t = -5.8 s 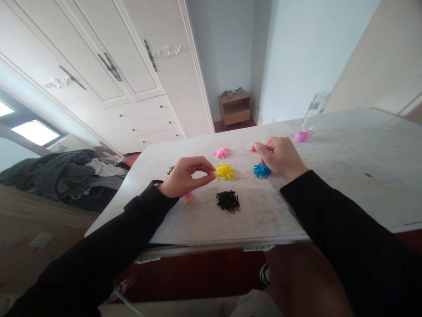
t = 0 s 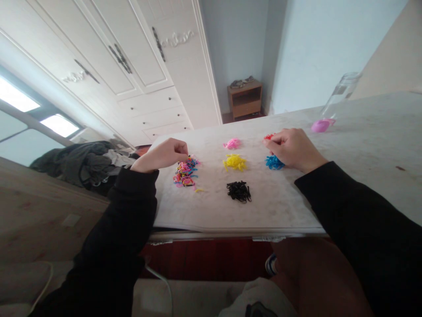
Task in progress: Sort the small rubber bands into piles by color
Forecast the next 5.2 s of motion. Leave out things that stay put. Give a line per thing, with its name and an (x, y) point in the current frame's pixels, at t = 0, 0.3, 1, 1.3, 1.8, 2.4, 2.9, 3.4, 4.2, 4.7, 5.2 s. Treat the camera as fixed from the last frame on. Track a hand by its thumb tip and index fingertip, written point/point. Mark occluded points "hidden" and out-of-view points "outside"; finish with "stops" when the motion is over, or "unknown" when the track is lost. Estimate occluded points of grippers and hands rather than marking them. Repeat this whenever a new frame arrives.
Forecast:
yellow rubber band: (189, 158) (208, 148) (225, 159) hidden hidden hidden hidden hidden hidden hidden hidden
red rubber band: hidden hidden (221, 155) (225, 157) (225, 158) (224, 157) (223, 159) (276, 131) hidden hidden hidden
left hand: (189, 160)/(184, 160) (208, 153)/(203, 153) (227, 161)/(218, 156) (225, 161)/(218, 156) (226, 161)/(219, 156) (228, 162)/(220, 157) (228, 162)/(222, 157) (222, 160)/(217, 153) (224, 160)/(216, 156) (226, 140)/(217, 139) (215, 136)/(211, 135)

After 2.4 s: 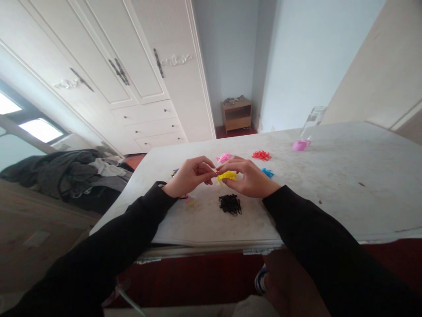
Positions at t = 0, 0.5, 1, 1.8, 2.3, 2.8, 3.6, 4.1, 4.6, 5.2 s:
red rubber band: (217, 172) (216, 173) (263, 149) hidden hidden hidden hidden hidden hidden hidden
left hand: (220, 176)/(213, 171) (221, 176)/(214, 171) (215, 174)/(211, 167) (217, 174)/(209, 169) (218, 155)/(211, 154) (209, 151)/(205, 150) (186, 174)/(185, 173) (184, 171)/(182, 171) (186, 174)/(183, 173) (186, 174)/(183, 173)
right hand: (223, 179)/(216, 178) (222, 180)/(212, 177) (267, 146)/(260, 147) (272, 149)/(266, 152) (273, 151)/(270, 155) (274, 152)/(271, 156) (272, 153)/(270, 158) stops

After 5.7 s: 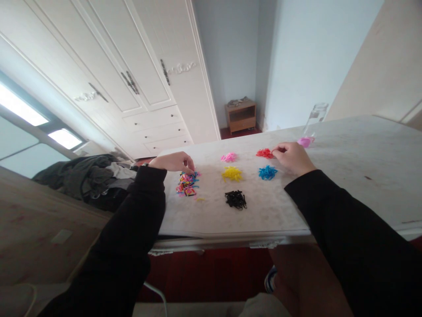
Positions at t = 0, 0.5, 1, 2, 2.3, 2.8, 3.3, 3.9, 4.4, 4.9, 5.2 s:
blue rubber band: hidden hidden hidden (237, 168) (237, 169) (267, 155) (271, 165) hidden hidden hidden hidden
red rubber band: hidden hidden hidden hidden hidden hidden (234, 169) (235, 168) (235, 170) (234, 163) (272, 137)
black rubber band: hidden hidden hidden hidden hidden hidden (235, 172) (237, 172) (237, 173) (237, 174) (238, 181)
left hand: (193, 174)/(191, 172) (195, 169)/(190, 168) (194, 169)/(193, 170) (238, 174)/(236, 170) (240, 175)/(234, 170) (239, 173)/(231, 167) (235, 171)/(230, 167) (236, 173)/(231, 167) (238, 175)/(231, 167) (238, 175)/(232, 166) (239, 180)/(231, 171)
right hand: (274, 152)/(272, 156) (274, 152)/(272, 157) (274, 153)/(272, 157) (241, 167)/(244, 170) (237, 173)/(237, 174) (270, 155)/(270, 158) (273, 166)/(273, 166) (273, 164)/(275, 165) (263, 161)/(265, 163) (241, 162)/(237, 166) (274, 137)/(273, 137)

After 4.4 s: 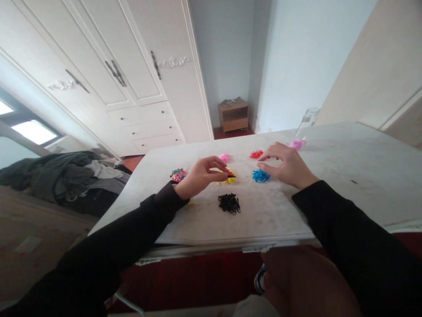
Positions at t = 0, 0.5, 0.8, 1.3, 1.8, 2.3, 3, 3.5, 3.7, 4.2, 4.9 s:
red rubber band: (229, 173) (228, 165) (266, 139) (265, 151) hidden hidden hidden hidden hidden hidden hidden
black rubber band: (231, 176) (231, 177) (232, 184) (232, 193) hidden hidden hidden hidden hidden hidden hidden
left hand: (232, 178)/(225, 170) (232, 178)/(226, 169) (233, 183)/(225, 174) (232, 194)/(229, 187) (217, 169)/(214, 165) (192, 166)/(190, 162) (189, 174)/(190, 173) (184, 170)/(185, 172) (184, 170)/(186, 171) (186, 173)/(187, 175) (188, 170)/(186, 171)
right hand: (258, 164)/(259, 165) (236, 165)/(231, 168) (268, 139)/(267, 140) (265, 150)/(266, 150) (268, 148)/(266, 148) (267, 149)/(268, 149) (266, 149)/(269, 151) (263, 150)/(270, 153) stops

